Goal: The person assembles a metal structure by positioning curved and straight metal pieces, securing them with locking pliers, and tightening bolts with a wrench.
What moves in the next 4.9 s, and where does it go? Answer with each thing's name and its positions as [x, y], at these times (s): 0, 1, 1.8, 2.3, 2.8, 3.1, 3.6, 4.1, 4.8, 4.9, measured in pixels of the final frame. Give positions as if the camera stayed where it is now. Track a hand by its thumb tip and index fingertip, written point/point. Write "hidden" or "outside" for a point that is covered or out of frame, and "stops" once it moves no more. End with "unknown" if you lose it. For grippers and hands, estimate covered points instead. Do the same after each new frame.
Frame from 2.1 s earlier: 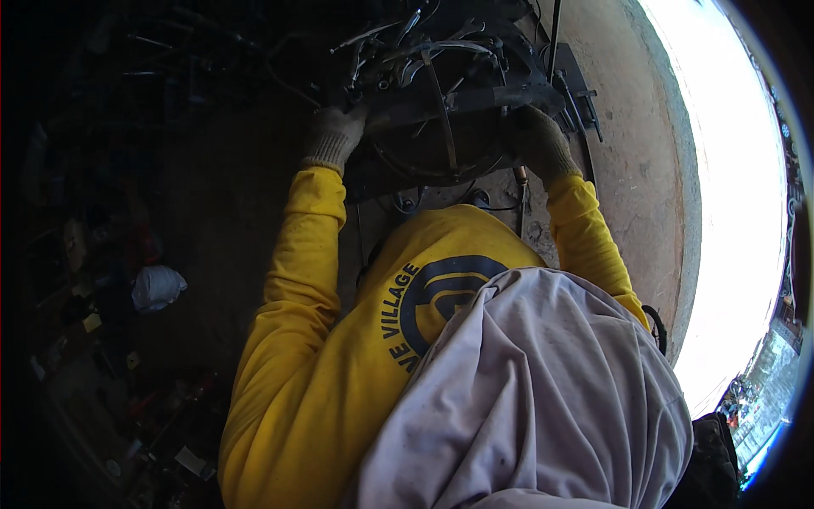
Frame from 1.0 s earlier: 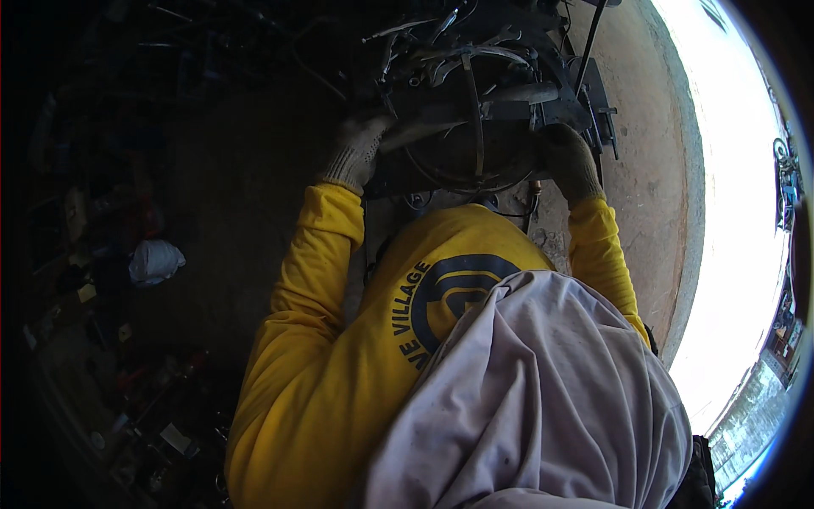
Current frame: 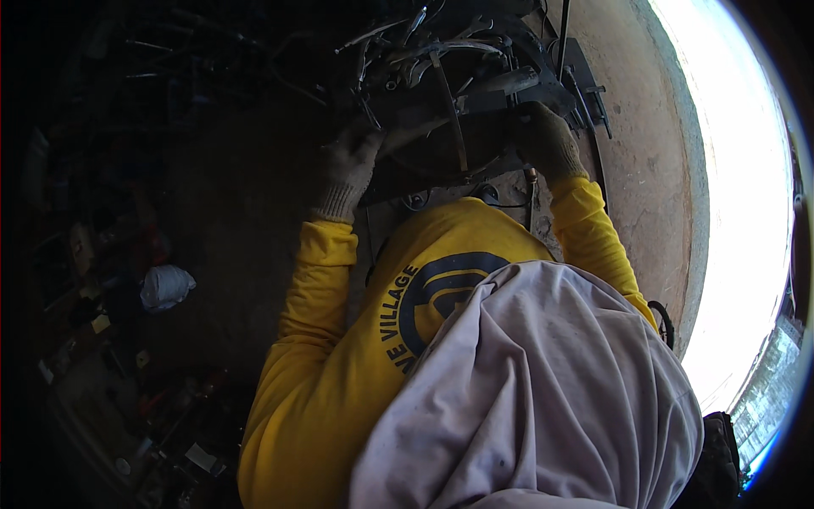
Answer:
left hand: [378, 132]/[369, 126] [397, 159]/[383, 123] [373, 129]/[362, 108] [374, 131]/[364, 114] [373, 130]/[359, 122] [375, 130]/[360, 115] [367, 142]/[341, 119] [409, 179]/[386, 149] [426, 204]/[422, 169] [443, 180]/[414, 146]
right hand: [514, 118]/[519, 117] [511, 142]/[516, 122] [529, 97]/[533, 87] [529, 91]/[527, 83] [525, 91]/[530, 82] [519, 87]/[521, 79] [550, 113]/[559, 97] [542, 145]/[540, 122] [554, 136]/[547, 118] [557, 138]/[537, 118]

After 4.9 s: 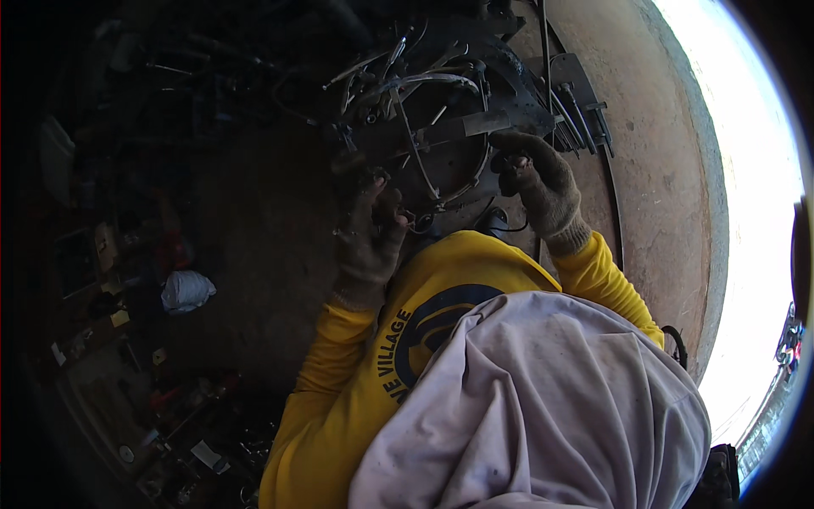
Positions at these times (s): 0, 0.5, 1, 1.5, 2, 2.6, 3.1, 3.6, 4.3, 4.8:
C-clamp locking pliers: [389, 67] [389, 67] [389, 67] [389, 67] [389, 67] [397, 64] [421, 45] [396, 54] hidden hidden
left hand: [404, 210]/[382, 177] [277, 139]/[301, 105] [193, 107]/[192, 108] [282, 172]/[276, 167] [336, 185]/[315, 178] [340, 182]/[320, 176] stops
right hand: [511, 163]/[498, 144] [280, 208]/[284, 135] [303, 241]/[296, 191] [537, 84]/[530, 75] [416, 41]/[399, 37] [419, 33]/[398, 30] [463, 17]/[454, 6] [429, 31]/[415, 21] [383, 116]/[365, 114] [400, 120]/[385, 124]

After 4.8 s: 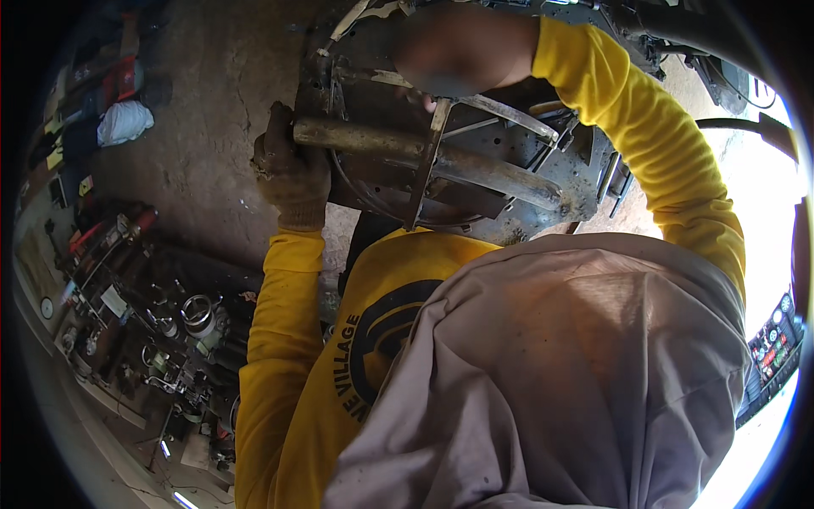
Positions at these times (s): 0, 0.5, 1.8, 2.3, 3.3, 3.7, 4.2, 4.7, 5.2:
silver open-ended wrench: [502, 57] [502, 57] [502, 57] [502, 57] [502, 57] [476, 56] [496, 53] outside [514, 67]
left hand: [307, 123]/[285, 105] [309, 126]/[284, 107] [303, 128]/[287, 104] [330, 129]/[309, 102] [326, 126]/[311, 107] [326, 125]/[313, 105] [325, 122]/[312, 104] stops
right hand: [423, 99]/[398, 87] [447, 177]/[413, 150] [447, 175]/[419, 155] [447, 171]/[421, 154] [457, 102]/[421, 81] [494, 54]/[472, 35] [508, 57]/[499, 42] outside [516, 58]/[508, 45]

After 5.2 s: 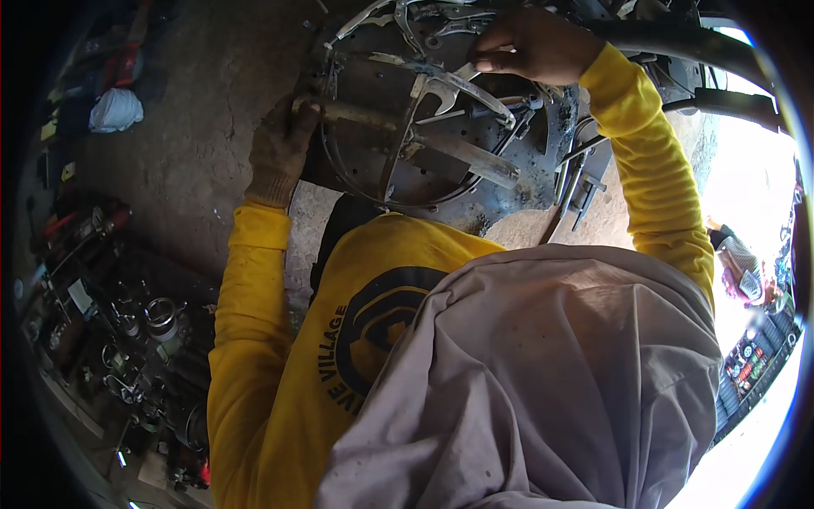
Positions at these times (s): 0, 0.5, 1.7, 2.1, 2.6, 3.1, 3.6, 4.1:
silver open-ended wrench: [480, 64] [415, 74] [422, 77] [398, 86] [471, 96] [439, 83] [492, 113] [470, 36]
right hand: [482, 60]/[477, 52] [413, 54]/[408, 48] [432, 63]/[421, 53] [399, 66]/[391, 59] [487, 87]/[482, 84] [445, 65]/[430, 58] [502, 102]/[497, 103] [504, 53]/[486, 38]

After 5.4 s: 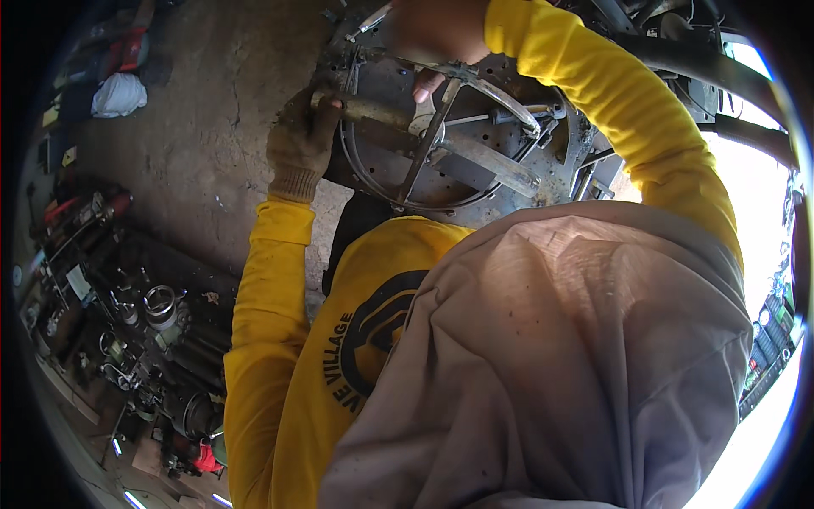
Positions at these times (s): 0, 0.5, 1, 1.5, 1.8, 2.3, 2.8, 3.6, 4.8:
silver open-ended wrench: [427, 84] [494, 111] [453, 82] [471, 90] [479, 84] [455, 81] [478, 98] [477, 78] [476, 83]
right hand: [421, 84]/[420, 54] [515, 96]/[518, 92] [457, 62]/[461, 54] [475, 76]/[477, 67] [495, 71]/[495, 62] [468, 60]/[461, 50] [505, 82]/[508, 73] [498, 56]/[524, 37] [491, 59]/[508, 43]

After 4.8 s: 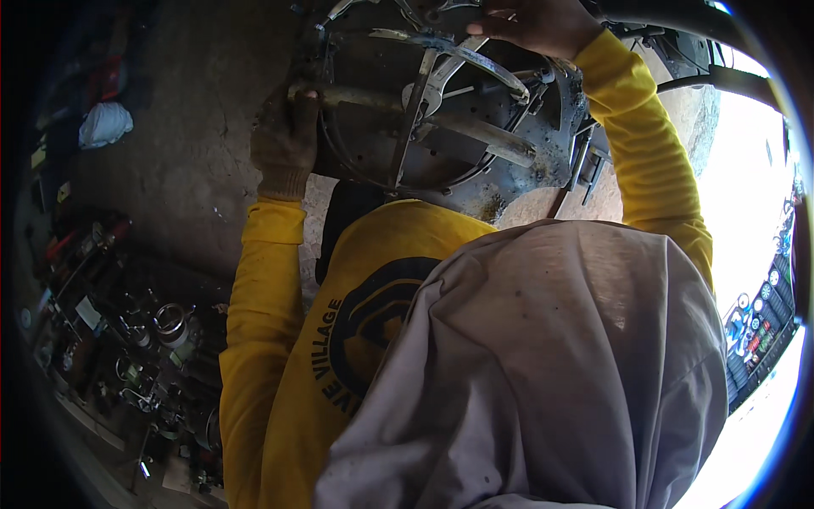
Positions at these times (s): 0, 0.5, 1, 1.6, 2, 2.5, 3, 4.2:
long curved flat metal bar: [417, 109] [420, 110] [423, 109] [423, 103] [422, 102] [416, 104] [409, 99] [372, 98]
silver open-ended wrench: [463, 53] [415, 55] [478, 81] [468, 38] [481, 45] stops
left hand: [311, 91]/[297, 77] [308, 88]/[296, 74] [311, 89]/[301, 74] [300, 83]/[298, 81] [300, 82]/[301, 75] [294, 84]/[294, 76] [293, 82]/[290, 73] [251, 84]/[247, 75]
right hand: [477, 29]/[493, 12] [406, 23]/outside [504, 55]/[517, 46] [496, 33]/[501, 20] [553, 0]/outside [580, 74]/[586, 63] [598, 103]/[604, 95] [568, 154]/[579, 161]

